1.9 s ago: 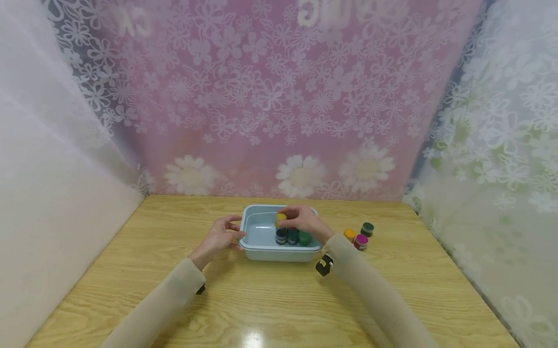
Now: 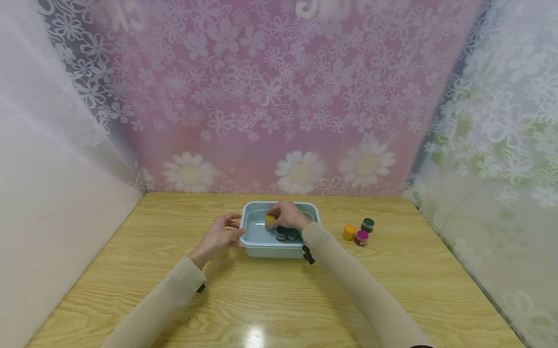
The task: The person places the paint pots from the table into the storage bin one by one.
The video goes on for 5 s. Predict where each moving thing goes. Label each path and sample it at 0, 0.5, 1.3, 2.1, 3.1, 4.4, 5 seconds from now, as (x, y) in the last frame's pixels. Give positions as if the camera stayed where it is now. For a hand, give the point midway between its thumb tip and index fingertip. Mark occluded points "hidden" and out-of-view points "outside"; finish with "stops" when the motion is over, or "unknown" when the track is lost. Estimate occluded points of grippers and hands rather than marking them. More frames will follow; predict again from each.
right hand: (274, 220) (274, 220) (276, 218) (299, 213) (340, 215) (362, 236) (363, 234)

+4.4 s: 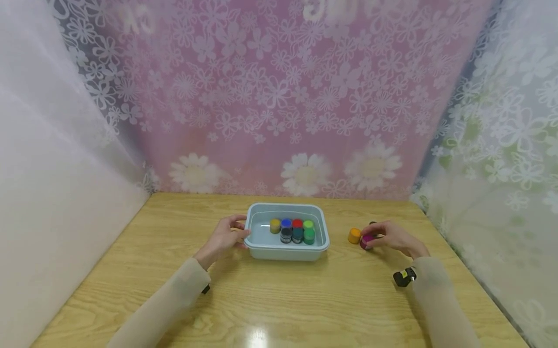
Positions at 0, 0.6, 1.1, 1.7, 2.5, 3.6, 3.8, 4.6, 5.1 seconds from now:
magenta paint pot: (367, 241) (367, 240) (359, 232) (339, 224) (314, 216) (282, 222) (278, 224) (275, 233) (275, 234)
right hand: (368, 239) (369, 237) (361, 230) (341, 221) (314, 215) (282, 221) (279, 224) (278, 231) (277, 234)

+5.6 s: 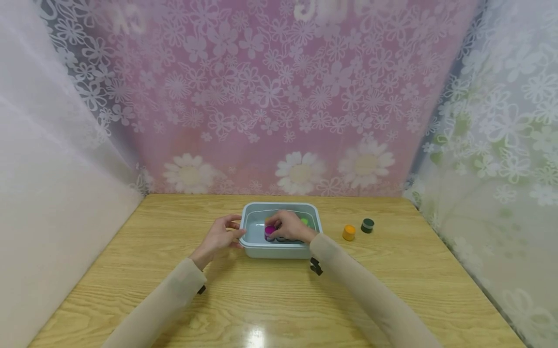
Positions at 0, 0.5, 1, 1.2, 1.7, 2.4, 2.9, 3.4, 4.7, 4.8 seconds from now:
orange paint pot: (349, 233) (349, 233) (349, 233) (349, 233) (349, 233) (349, 233) (348, 232) (343, 232) (330, 220) (324, 220)
right hand: (273, 230) (281, 226) (295, 218) (307, 213) (333, 212) (349, 226) (350, 230) (345, 228) (331, 217) (325, 216)

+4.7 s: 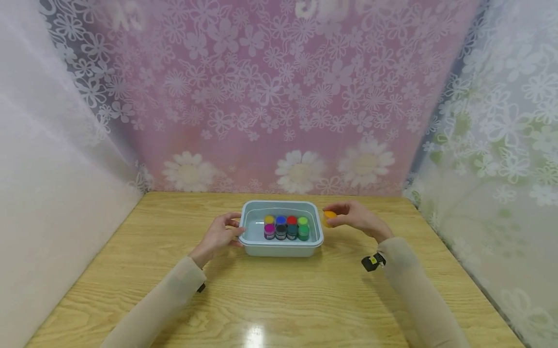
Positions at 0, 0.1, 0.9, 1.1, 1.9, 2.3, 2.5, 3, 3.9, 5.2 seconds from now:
orange paint pot: (330, 218) (323, 219) (298, 222) (292, 221) (268, 216) (259, 212) (258, 212) (258, 217) (259, 220) (257, 223)
right hand: (330, 216) (325, 215) (299, 218) (293, 219) (268, 213) (260, 209) (260, 209) (260, 215) (261, 217) (279, 218)

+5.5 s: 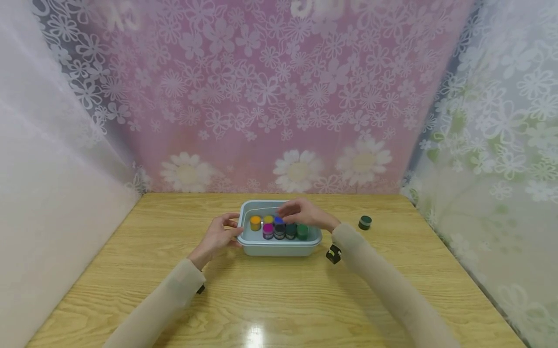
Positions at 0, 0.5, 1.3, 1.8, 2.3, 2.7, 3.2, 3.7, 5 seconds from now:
dark green paint pot: (364, 222) (364, 222) (364, 222) (364, 222) (364, 222) (363, 223) (358, 224) (354, 224) (309, 214)
right hand: (286, 216) (308, 210) (340, 206) (359, 209) (367, 216) (366, 219) (361, 220) (357, 219) (311, 212)

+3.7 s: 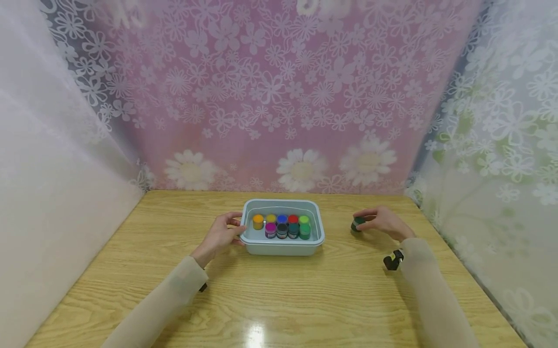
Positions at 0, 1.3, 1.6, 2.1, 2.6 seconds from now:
dark green paint pot: (357, 224) (313, 213) (298, 216) (278, 221) (262, 225)
right hand: (361, 220) (314, 212) (298, 215) (277, 220) (262, 224)

